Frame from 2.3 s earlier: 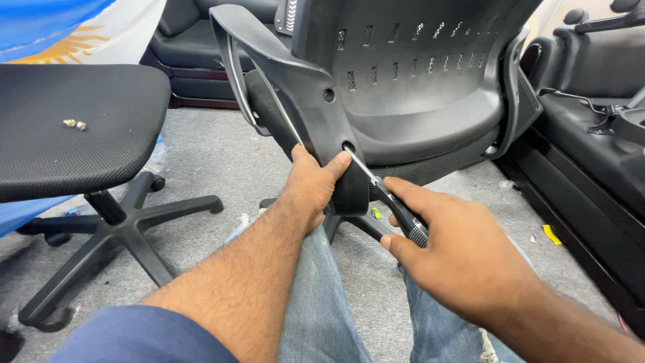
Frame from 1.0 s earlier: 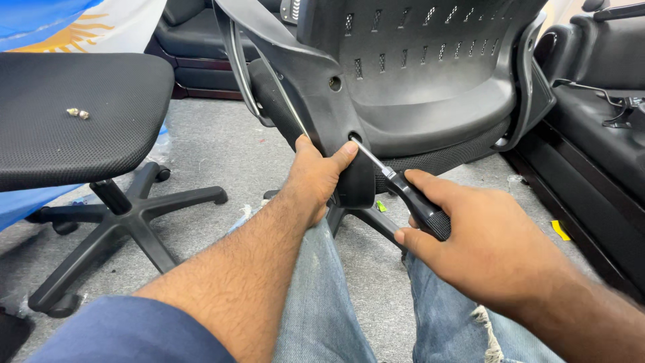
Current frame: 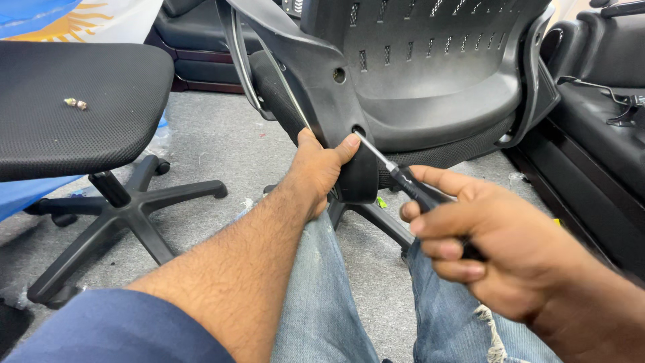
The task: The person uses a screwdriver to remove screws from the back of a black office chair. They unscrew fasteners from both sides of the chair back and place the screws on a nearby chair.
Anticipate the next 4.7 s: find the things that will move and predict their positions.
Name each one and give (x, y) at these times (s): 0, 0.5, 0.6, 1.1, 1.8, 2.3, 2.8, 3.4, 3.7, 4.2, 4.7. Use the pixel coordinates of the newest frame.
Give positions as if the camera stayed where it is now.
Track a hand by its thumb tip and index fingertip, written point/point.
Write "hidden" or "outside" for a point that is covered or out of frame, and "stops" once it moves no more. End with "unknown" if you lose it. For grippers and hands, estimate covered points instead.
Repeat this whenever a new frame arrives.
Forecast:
right hand: (420, 227)/(401, 183) (410, 237)/(416, 181) (409, 239)/(414, 170) (456, 190)/(428, 191) (387, 247)/(416, 159) (436, 202)/(416, 182) (413, 234)/(426, 192) (434, 189)/(408, 195) (400, 237)/(407, 173) (414, 208)/(386, 174) (395, 236)/(405, 165)

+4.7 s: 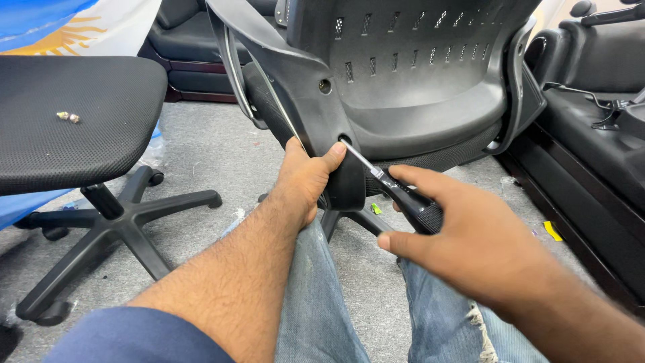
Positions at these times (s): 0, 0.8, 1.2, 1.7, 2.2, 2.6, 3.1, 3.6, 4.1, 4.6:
right hand: (383, 243)/(392, 173) (436, 167)/(422, 194) (407, 216)/(418, 171) (436, 181)/(414, 203) (389, 220)/(384, 177) (407, 204)/(397, 178) (401, 231)/(396, 175) (430, 219)/(418, 211) (398, 246)/(395, 170) (422, 218)/(414, 212)

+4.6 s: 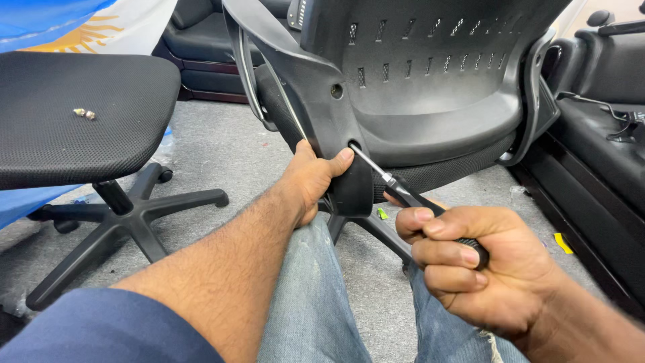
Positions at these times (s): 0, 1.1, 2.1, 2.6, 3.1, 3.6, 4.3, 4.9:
black-handled screwdriver: (411, 200) (399, 201) (409, 190) (411, 205) (408, 216) (402, 201) (401, 212) (382, 210)
left hand: (349, 151)/(329, 147) (351, 151)/(324, 151) (358, 155)/(324, 153) (357, 155)/(326, 157) (351, 157)/(322, 155) (354, 157)/(319, 156) (369, 171)/(310, 151) (353, 167)/(314, 146)
right hand: (433, 227)/(424, 220) (391, 260)/(390, 195) (406, 214)/(416, 173) (401, 254)/(396, 213) (424, 212)/(395, 224) (402, 234)/(417, 188) (402, 240)/(391, 227) (370, 218)/(370, 249)

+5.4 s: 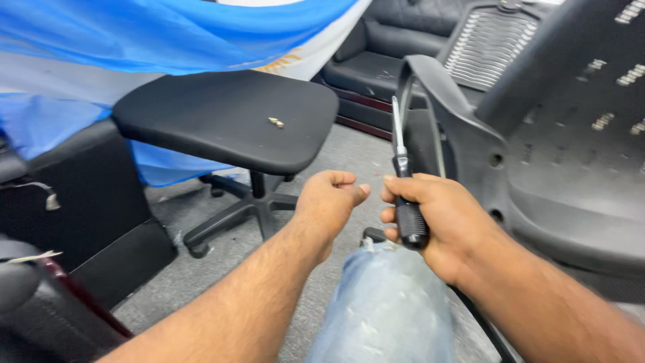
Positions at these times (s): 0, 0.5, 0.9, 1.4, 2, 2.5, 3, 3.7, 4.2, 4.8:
black-handled screwdriver: (405, 182) (297, 141) (315, 160) (341, 184) (367, 198) (493, 231) (632, 298) outside outside outside
black office chair with armrests: (539, 166) (539, 166) (539, 166) (539, 166) (539, 166) (539, 166) (581, 183) (510, 166) (538, 174) (526, 172)
small metal screw: (279, 124) (279, 124) (279, 124) hidden hidden (455, 241) (552, 289) (621, 295) outside outside
left hand: (369, 190)/(354, 179) (274, 147)/(276, 148) (272, 129)/(273, 125) (280, 123)/(274, 122) (312, 140)/(306, 141) (459, 231)/(462, 240) (506, 239)/(463, 164) (390, 167)/(383, 109) (595, 282)/(610, 232) (644, 299)/outside
right hand: (392, 180)/(391, 192) (287, 150)/(286, 153) (302, 163)/(303, 167) (327, 194)/(330, 199) (347, 217)/(356, 219) (460, 238)/(460, 238) (583, 294)/(579, 296) outside outside outside

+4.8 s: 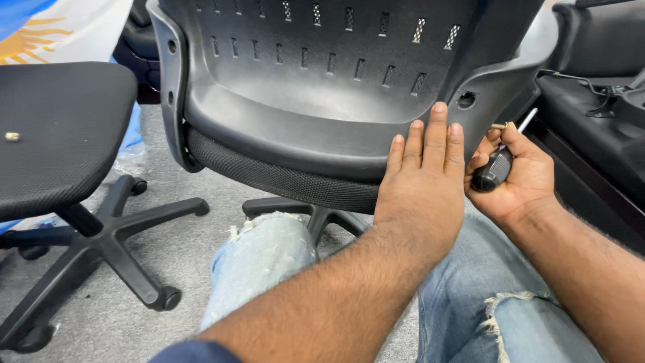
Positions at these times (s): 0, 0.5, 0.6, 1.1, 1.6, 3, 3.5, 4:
black-handled screwdriver: (498, 164) (492, 196) (492, 201) (500, 211) (591, 192) (598, 172) (517, 189) (514, 193)
black office chair with armrests: (328, 101) (339, 108) (349, 108) (339, 103) (327, 99) stops
small metal screw: (500, 126) hidden hidden hidden hidden (491, 113) hidden hidden
left hand: (447, 186)/(454, 121) (446, 242)/(447, 134) (456, 239)/(450, 141) (486, 208)/(480, 132) (476, 212)/(476, 129) (494, 120)/(476, 130) (497, 116)/(482, 126) (501, 116)/(466, 92)
right hand: (511, 123)/(498, 132) (488, 148)/(486, 156) (483, 146)/(467, 142) (484, 169)/(460, 163) (556, 169)/(553, 167) (561, 157)/(566, 144) (524, 136)/(510, 145) (521, 136)/(511, 152)

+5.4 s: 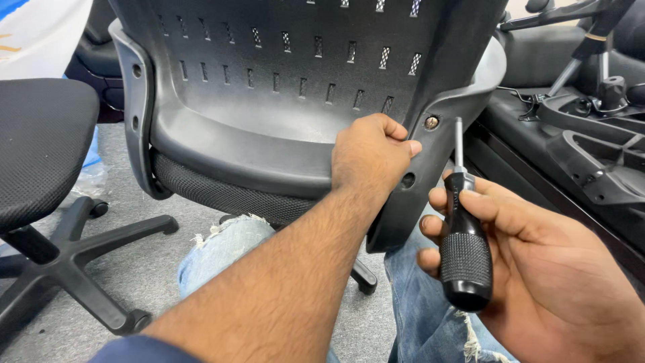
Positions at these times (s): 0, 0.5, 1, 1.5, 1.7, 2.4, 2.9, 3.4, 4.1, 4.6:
black-handled screwdriver: (463, 217) (510, 222) (492, 211) (371, 182) (377, 182) (521, 172) (517, 170) (512, 163) (508, 188) (514, 177)
black office chair with armrests: (287, 111) (303, 115) (304, 119) (304, 117) (299, 114) (303, 114) stops
left hand: (418, 149)/(403, 141) (415, 153)/(394, 120) (329, 176)/(315, 194) (327, 169)/(326, 184) (342, 184)/(331, 187) (350, 170)/(346, 172) (354, 176)/(345, 178) (355, 178)/(343, 179) (352, 181)/(339, 184) (352, 178)/(349, 180)
right hand: (475, 191)/(441, 201) (521, 202)/(486, 205) (491, 194)/(475, 188) (373, 215)/(364, 155) (382, 213)/(366, 159) (533, 184)/(532, 158) (531, 186)/(527, 163) (515, 202)/(523, 163) (526, 203)/(514, 182) (541, 188)/(521, 169)

